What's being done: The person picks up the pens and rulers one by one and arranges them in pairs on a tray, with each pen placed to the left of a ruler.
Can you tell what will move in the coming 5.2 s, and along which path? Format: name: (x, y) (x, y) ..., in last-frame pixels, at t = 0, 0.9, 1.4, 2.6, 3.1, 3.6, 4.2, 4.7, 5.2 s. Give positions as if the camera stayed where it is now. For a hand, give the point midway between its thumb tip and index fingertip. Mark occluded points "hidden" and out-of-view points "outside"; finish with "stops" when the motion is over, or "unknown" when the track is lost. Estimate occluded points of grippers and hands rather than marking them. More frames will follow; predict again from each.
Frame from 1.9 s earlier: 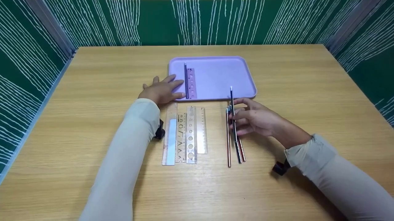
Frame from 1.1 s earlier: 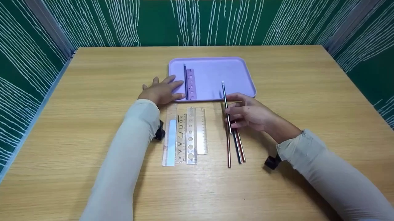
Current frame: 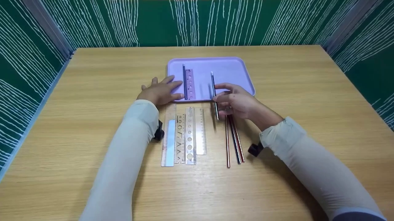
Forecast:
dark blue striped pencil: (215, 96) (207, 81) (201, 74) (196, 79) (194, 82) stops
right hand: (222, 92) (213, 78) (209, 70) (204, 80) (203, 83) (205, 82) (207, 85) (208, 95) (206, 107)

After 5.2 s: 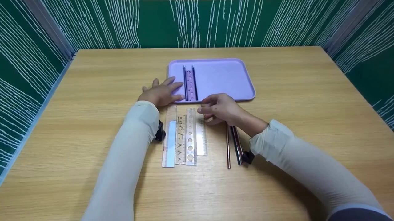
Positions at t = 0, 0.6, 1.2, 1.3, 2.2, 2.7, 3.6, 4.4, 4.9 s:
short clear ruler: (201, 132) (201, 132) (201, 132) (201, 132) (201, 132) (201, 131) (204, 113) (208, 99) (208, 89)
right hand: (207, 108) (208, 113) (209, 118) (209, 118) (211, 119) (212, 117) (214, 101) (214, 99) (215, 87)

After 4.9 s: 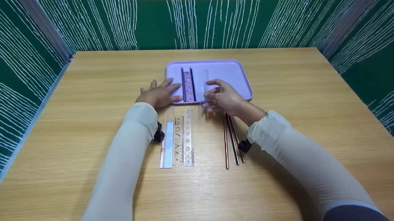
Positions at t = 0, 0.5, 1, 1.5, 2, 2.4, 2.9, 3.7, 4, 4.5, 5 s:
short clear ruler: (206, 90) (206, 84) (204, 80) (201, 80) (199, 83) stops
right hand: (212, 88) (214, 80) (212, 78) (210, 80) (210, 84) (209, 87) (209, 87) (219, 80) (225, 88) (233, 100) (237, 106)

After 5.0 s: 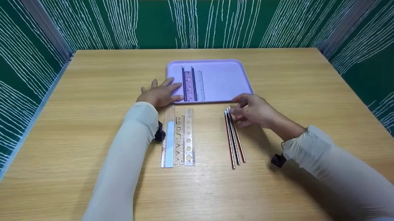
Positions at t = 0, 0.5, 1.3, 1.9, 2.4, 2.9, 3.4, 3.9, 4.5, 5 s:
red striped pencil: (237, 134) (237, 134) (234, 135) (235, 135) (238, 129) (232, 118) (225, 112) (219, 100) (212, 85) (210, 78)
right hand: (238, 106) (239, 114) (237, 122) (238, 123) (241, 119) (236, 111) (231, 108) (225, 100) (218, 84) (217, 77)

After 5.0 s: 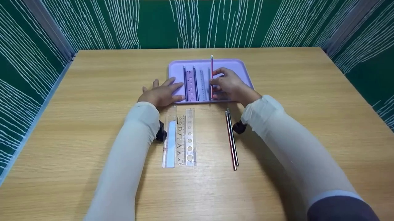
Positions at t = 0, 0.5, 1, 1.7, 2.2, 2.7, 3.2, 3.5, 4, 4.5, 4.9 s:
red striped pencil: (212, 77) (209, 78) (208, 80) (207, 83) stops
right hand: (218, 77) (215, 79) (215, 83) (215, 87) (214, 85) (213, 81) (211, 86) (210, 90) (206, 100) (202, 109) (199, 112)

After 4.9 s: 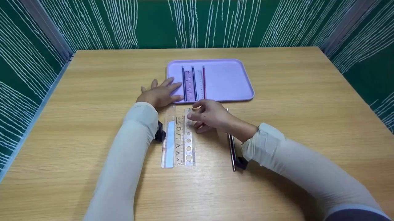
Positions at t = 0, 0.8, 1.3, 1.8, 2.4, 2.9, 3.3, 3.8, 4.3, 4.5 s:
clear ruler with circular holes: (190, 137) (190, 137) (189, 138) (188, 138) (189, 137) (201, 133) (200, 130) (203, 124) (205, 118) (206, 113)
right hand: (198, 112) (196, 115) (199, 120) (200, 120) (201, 118) (202, 116) (203, 117) (206, 114) (212, 112) (213, 106)

